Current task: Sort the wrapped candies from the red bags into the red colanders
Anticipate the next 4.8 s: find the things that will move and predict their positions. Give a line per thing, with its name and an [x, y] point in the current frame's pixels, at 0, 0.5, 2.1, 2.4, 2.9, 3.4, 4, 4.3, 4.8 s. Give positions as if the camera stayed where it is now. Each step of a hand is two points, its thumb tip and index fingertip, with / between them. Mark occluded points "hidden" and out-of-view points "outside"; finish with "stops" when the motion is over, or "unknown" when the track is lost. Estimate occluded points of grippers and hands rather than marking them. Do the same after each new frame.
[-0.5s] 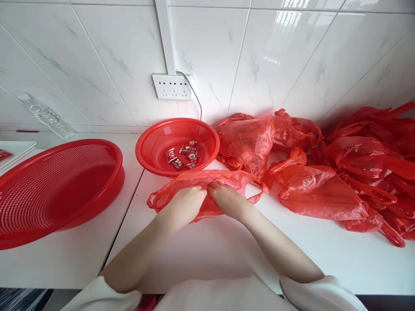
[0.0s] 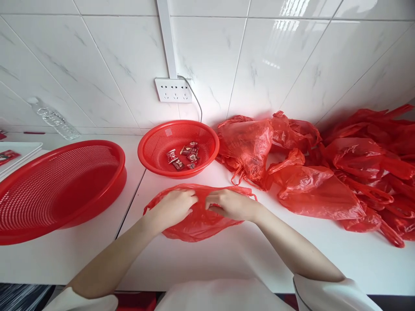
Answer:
red plastic bag: [200, 216] [195, 205] [192, 219] stops
small red colander: [178, 148] [178, 148] hidden [170, 149] [197, 154] [183, 154] [185, 152] [186, 151] [199, 154]
dark red candy with black and white lettering: hidden hidden hidden hidden [206, 173] [216, 165] [222, 194] [206, 207] [201, 217]
right hand: [214, 209]/[208, 212] [202, 207]/[200, 201] [212, 191]/[201, 176] [208, 179]/[201, 174] [203, 174]/[211, 168] [217, 157]/[213, 151] [217, 198]/[209, 196] [205, 210]/[198, 208] [189, 184]/[184, 172]

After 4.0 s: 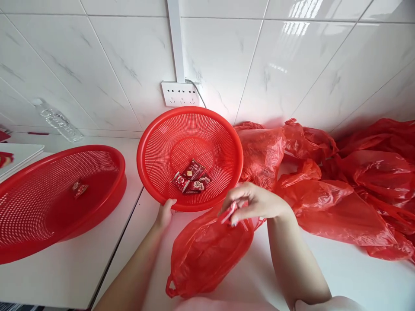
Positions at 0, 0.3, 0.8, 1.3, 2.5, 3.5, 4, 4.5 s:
small red colander: [191, 159] [192, 159] [206, 162] [214, 162] [213, 164] [211, 162] [210, 162] [208, 162]
dark red candy with black and white lettering: [231, 210] [213, 223] [208, 234] stops
red and white candy packet: [180, 181] [180, 181] [180, 181] [189, 186] [211, 171] [215, 173] [216, 177] [216, 242]
right hand: [230, 222]/[220, 217] [215, 233]/[206, 228] [195, 196]/[190, 183] [192, 191]/[190, 186] [209, 174]/[206, 166] [220, 164]/[212, 162] [212, 183]/[207, 170] [220, 248]/[214, 241]

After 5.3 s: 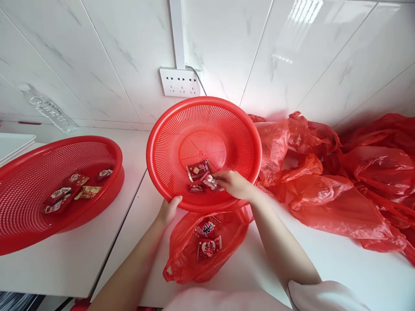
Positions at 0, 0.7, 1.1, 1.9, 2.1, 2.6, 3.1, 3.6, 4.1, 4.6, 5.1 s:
small red colander: [204, 155] [196, 148] [201, 149] [197, 152] [197, 152] [199, 151] [200, 150] [203, 149] [199, 149] [208, 151] [200, 152]
small dark red candy: [210, 181] [220, 230] [195, 231] [195, 231] [195, 231] [195, 231] [195, 231] [195, 231] [195, 231] hidden hidden
small dark red candy: hidden [205, 177] [202, 181] [208, 174] [206, 178] [227, 239] stops
small dark red candy: [196, 187] [196, 187] [196, 187] [201, 183] [202, 183] [204, 181] [201, 183] [203, 191] [211, 203] [205, 230] [205, 230]
maroon and white biscuit packet: [198, 170] [198, 170] [198, 170] [198, 170] [198, 170] [198, 170] [198, 170] [198, 170] [198, 170] [193, 193] [207, 180]
right hand: [217, 181]/[209, 180] [222, 219]/[213, 225] [200, 189]/[195, 182] [210, 176]/[207, 172] [209, 177]/[207, 174] [208, 186]/[203, 184] [200, 194]/[198, 179] [206, 195]/[197, 189] [213, 196]/[206, 193] [192, 209]/[189, 181] [207, 180]/[204, 176]

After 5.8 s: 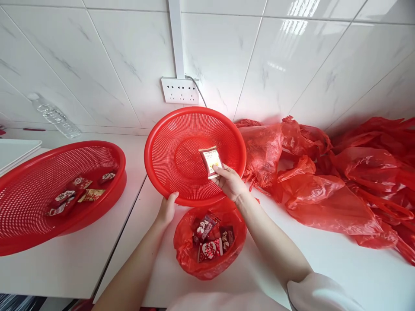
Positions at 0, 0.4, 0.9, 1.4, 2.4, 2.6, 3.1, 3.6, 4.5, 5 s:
red plastic bag: [210, 242] [210, 242] [210, 242] [210, 242] [210, 242] [210, 242] [210, 242] [210, 242] [224, 250] [226, 228]
small red colander: [195, 156] [177, 151] [177, 155] stops
large red colander: [57, 195] [57, 195] [57, 195] [57, 195] [57, 195] [57, 195] [57, 195] [57, 195] [57, 195] [44, 200]
maroon and white biscuit packet: [211, 162] [217, 165] [231, 171] [237, 169] [217, 159] [212, 162] [209, 163] [238, 189] [223, 246] hidden
left hand: [179, 191]/[182, 187] [167, 181]/[172, 178] [160, 181]/[161, 180] [225, 188]/[229, 183] [207, 166]/[219, 170] [199, 158]/[207, 159] [201, 162]/[203, 163] [202, 200]/[200, 182] [165, 232]/[163, 223] [133, 185]/[118, 174]
right hand: [214, 166]/[214, 164] [215, 170]/[213, 163] [223, 175]/[222, 166] [229, 181]/[221, 177] [226, 170]/[221, 181] [222, 172]/[218, 185] [219, 172]/[217, 184] [244, 187]/[238, 181] [287, 203]/[273, 185] [231, 165]/[224, 156]

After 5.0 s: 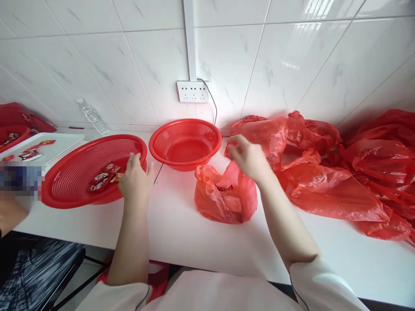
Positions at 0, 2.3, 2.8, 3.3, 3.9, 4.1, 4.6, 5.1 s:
red plastic bag: [226, 195] [224, 172] [224, 195] [219, 167] [224, 172] [219, 176] [212, 170] [223, 173]
large red colander: [94, 170] [108, 150] stops
right hand: [232, 147]/[226, 141] [150, 189]/[144, 180] [229, 175]/[231, 173] [277, 137]/[274, 146] [232, 160]/[221, 157] [233, 154]/[220, 148] [237, 177]/[226, 180] [232, 147]/[221, 138]

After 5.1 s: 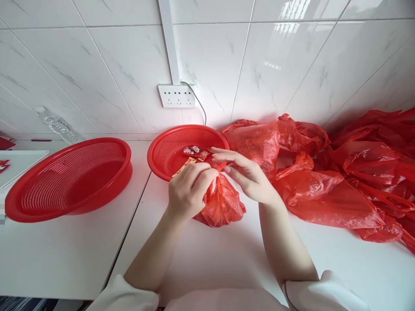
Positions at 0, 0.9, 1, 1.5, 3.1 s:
red plastic bag: [219, 203] [228, 202] [231, 201] [243, 203] outside
red plastic bag: [328, 200] [328, 200] [328, 200] [328, 200] [328, 216]
left hand: [207, 176]/[218, 174] [215, 187]/[201, 200] [212, 192]/[197, 209] [203, 201]/[193, 205] [193, 186]/[188, 178]
right hand: [227, 169]/[215, 159] [259, 173]/[251, 162] [267, 176]/[263, 164] [279, 191]/[274, 175] [321, 193]/[316, 185]

